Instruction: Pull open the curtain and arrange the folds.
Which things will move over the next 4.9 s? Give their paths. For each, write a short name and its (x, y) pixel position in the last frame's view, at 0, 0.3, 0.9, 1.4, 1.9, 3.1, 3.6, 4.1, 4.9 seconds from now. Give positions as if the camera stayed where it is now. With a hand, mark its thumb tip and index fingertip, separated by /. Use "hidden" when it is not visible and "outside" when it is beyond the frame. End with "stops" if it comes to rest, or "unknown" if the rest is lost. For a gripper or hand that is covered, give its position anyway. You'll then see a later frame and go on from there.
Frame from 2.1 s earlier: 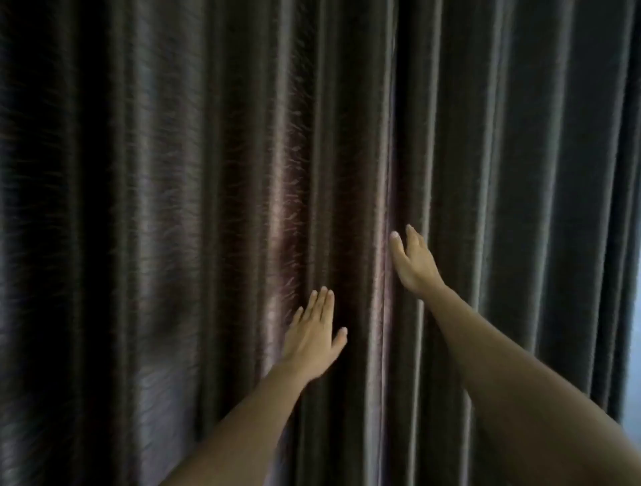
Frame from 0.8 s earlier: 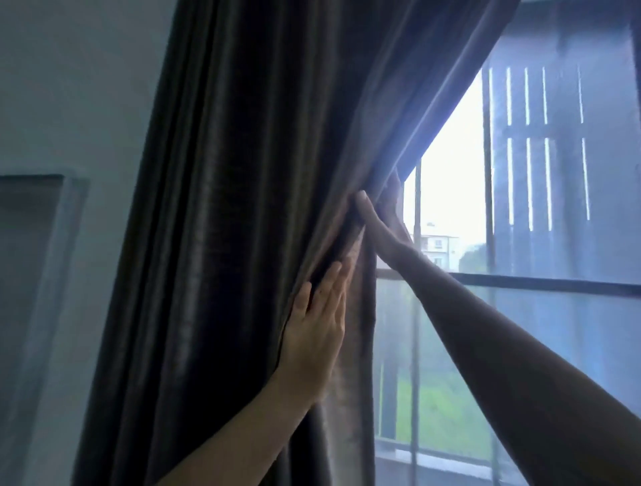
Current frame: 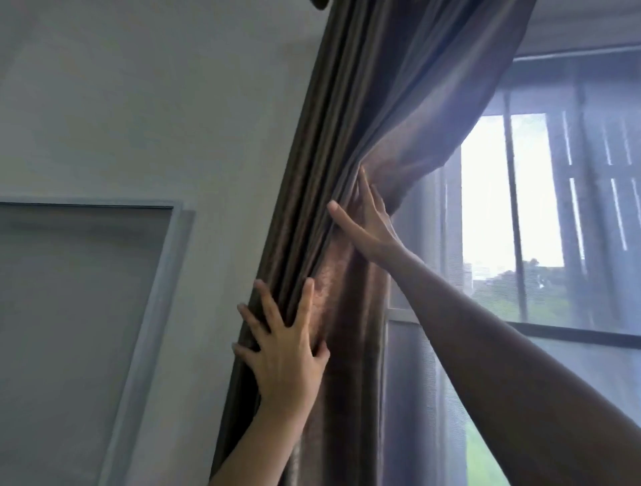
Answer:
brown curtain panel: (340, 225) (293, 211) (293, 199) (415, 219) (582, 303) hidden hidden hidden hidden
left hand: (326, 344)/(297, 278) (258, 338)/(224, 281) (256, 371)/(213, 324) (416, 321)/(377, 254) outside outside unknown
right hand: (325, 203)/(356, 163) (259, 195)/(294, 161) (264, 211)/(288, 179) (501, 231)/(470, 211) outside unknown

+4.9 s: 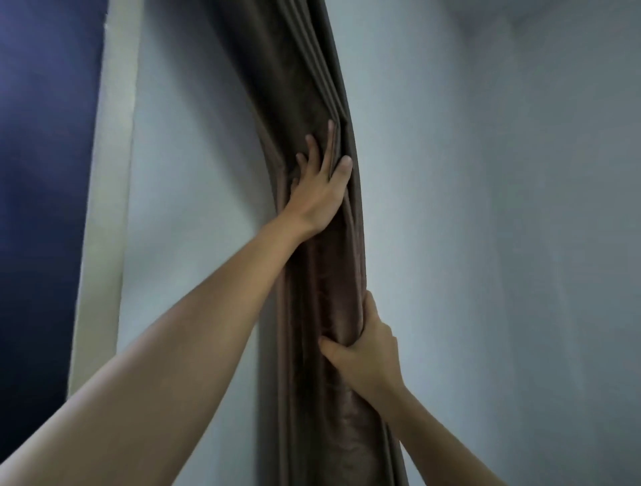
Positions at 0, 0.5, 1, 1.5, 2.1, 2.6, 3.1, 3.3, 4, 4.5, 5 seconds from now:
brown curtain panel: (325, 246) (277, 236) (213, 458) hidden hidden hidden hidden hidden hidden hidden hidden
left hand: (346, 155)/(328, 122) (302, 206)/(258, 171) (151, 407)/(124, 318) outside unknown
right hand: (316, 334)/(344, 285) (241, 413)/(274, 333) outside/(244, 418) outside/(238, 377) outside unknown

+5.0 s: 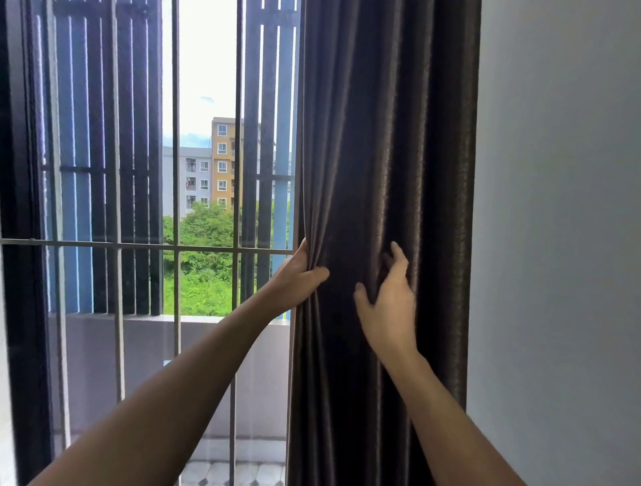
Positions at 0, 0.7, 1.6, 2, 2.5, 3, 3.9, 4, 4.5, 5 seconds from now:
brown curtain panel: (386, 240) (389, 247) (387, 265) (389, 257) (384, 257) (360, 240) (360, 230) (355, 231) (360, 223) (377, 230)
left hand: (325, 271)/(332, 250) (336, 271)/(343, 252) (340, 269)/(335, 276) (352, 266)/(353, 264) (347, 266)/(342, 268) (355, 269)/(354, 261) (341, 281)/(346, 286) (339, 280)/(341, 286) (343, 281)/(351, 287) (353, 276)/(365, 277)
right hand: (359, 285)/(390, 242) (338, 363)/(332, 328) (370, 294)/(398, 249) (338, 370)/(330, 317) (400, 295)/(430, 252) (355, 367)/(347, 313) (374, 246)/(366, 250) (373, 247)/(351, 254) (380, 246)/(350, 257) (406, 252)/(368, 258)

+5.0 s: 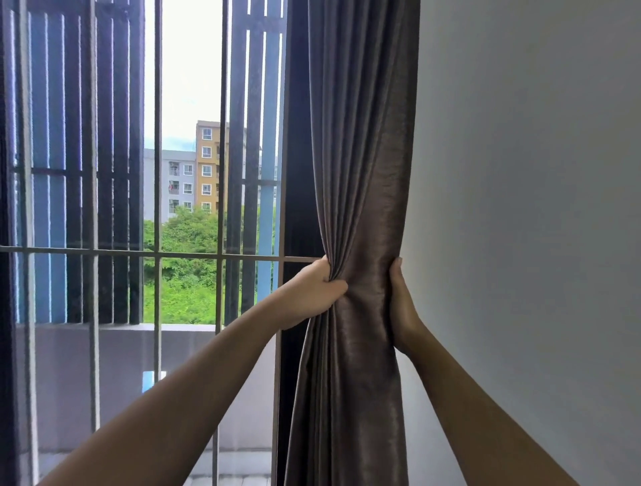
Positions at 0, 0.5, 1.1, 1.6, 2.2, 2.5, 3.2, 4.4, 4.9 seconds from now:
brown curtain panel: (363, 235) (345, 233) (354, 243) (351, 241) (362, 229) (362, 236) (364, 246) (443, 298) (391, 289)
brown fabric curtain tieback: hidden hidden hidden hidden hidden hidden hidden (367, 478) (295, 395)
left hand: (340, 282)/(352, 283) (324, 282)/(331, 277) (328, 283)/(315, 294) (332, 276)/(313, 283) (346, 278)/(336, 281) (351, 280)/(341, 280) (362, 287)/(349, 292) (379, 429)/(379, 436) (335, 370)/(320, 381)
right hand: (392, 258)/(354, 263) (372, 254)/(343, 266) (376, 279)/(361, 280) (319, 327)/(337, 288) (296, 330)/(329, 300) (298, 315)/(334, 295) (337, 336)/(345, 306) (427, 336)/(420, 323) (370, 342)/(367, 336)

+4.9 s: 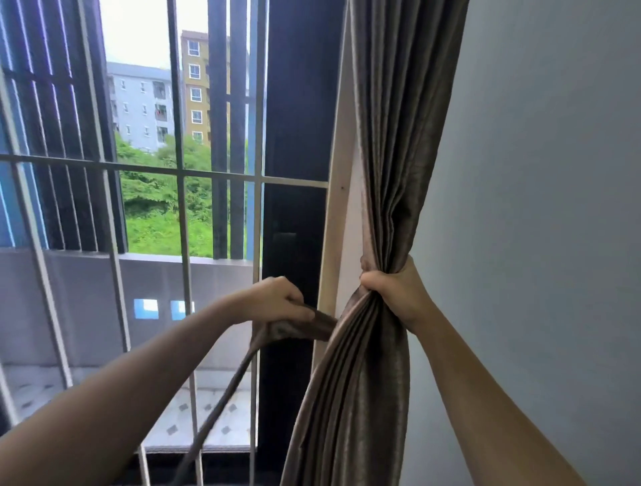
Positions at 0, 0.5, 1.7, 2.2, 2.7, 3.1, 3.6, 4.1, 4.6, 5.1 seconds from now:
brown curtain panel: (391, 220) (349, 232) (362, 253) (359, 253) (363, 254) (375, 249) (362, 257) (361, 256) (363, 243) (357, 247)
brown fabric curtain tieback: (268, 336) (280, 406) (227, 376) (278, 437) (237, 383) (243, 378) (298, 433) (387, 413) (386, 386) (390, 382)
left hand: (318, 310)/(300, 320) (326, 303)/(334, 312) (286, 337)/(270, 342) (331, 370)/(313, 379) (279, 343)/(270, 345) (267, 322)/(266, 324) (347, 370)/(351, 375) (365, 367)/(356, 352) (377, 359)/(356, 333) (388, 348)/(352, 336)
right hand: (360, 281)/(357, 274) (314, 290)/(335, 251) (328, 321)/(349, 281) (328, 314)/(341, 281) (333, 317)/(344, 288) (346, 311)/(352, 290) (333, 303)/(344, 280) (330, 301)/(342, 273) (329, 297)/(341, 272) (326, 295)/(339, 280)

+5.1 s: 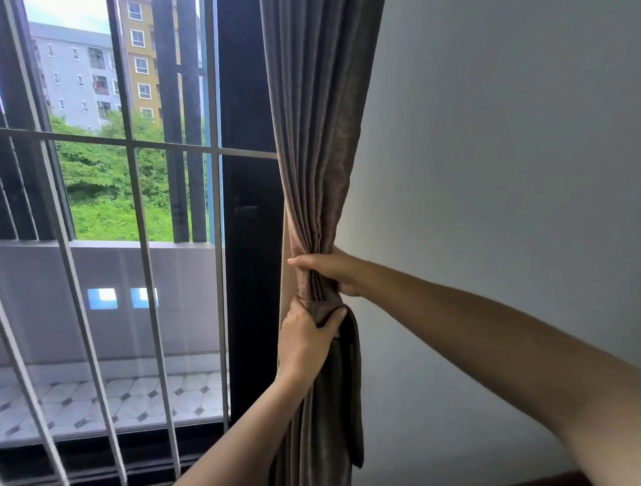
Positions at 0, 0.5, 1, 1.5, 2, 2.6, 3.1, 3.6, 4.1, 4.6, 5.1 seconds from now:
brown curtain panel: (314, 215) (306, 210) (313, 216) (320, 214) (321, 214) (321, 215) (329, 208) (337, 207) (336, 204) (333, 208) (326, 215)
brown fabric curtain tieback: (348, 336) (350, 327) (348, 346) (360, 329) (347, 312) (332, 319) (319, 326) (325, 322) (325, 327) (319, 325) (314, 328)
left hand: (345, 305)/(313, 298) (344, 299)/(307, 299) (330, 303)/(307, 305) (333, 302)/(313, 306) (335, 297)/(312, 294) (336, 312)/(325, 302) (318, 312)/(310, 280) (318, 309)/(325, 280) (314, 314)/(323, 284) (312, 303)/(316, 277) (300, 307)/(295, 300)
right hand: (287, 261)/(300, 249) (280, 252)/(293, 247) (315, 286)/(308, 266) (355, 289)/(348, 286) (345, 273)/(342, 266) (327, 307)/(335, 278) (318, 321)/(335, 269) (311, 317)/(328, 263) (312, 321)/(311, 281) (304, 316)/(314, 275) (298, 318)/(315, 278)

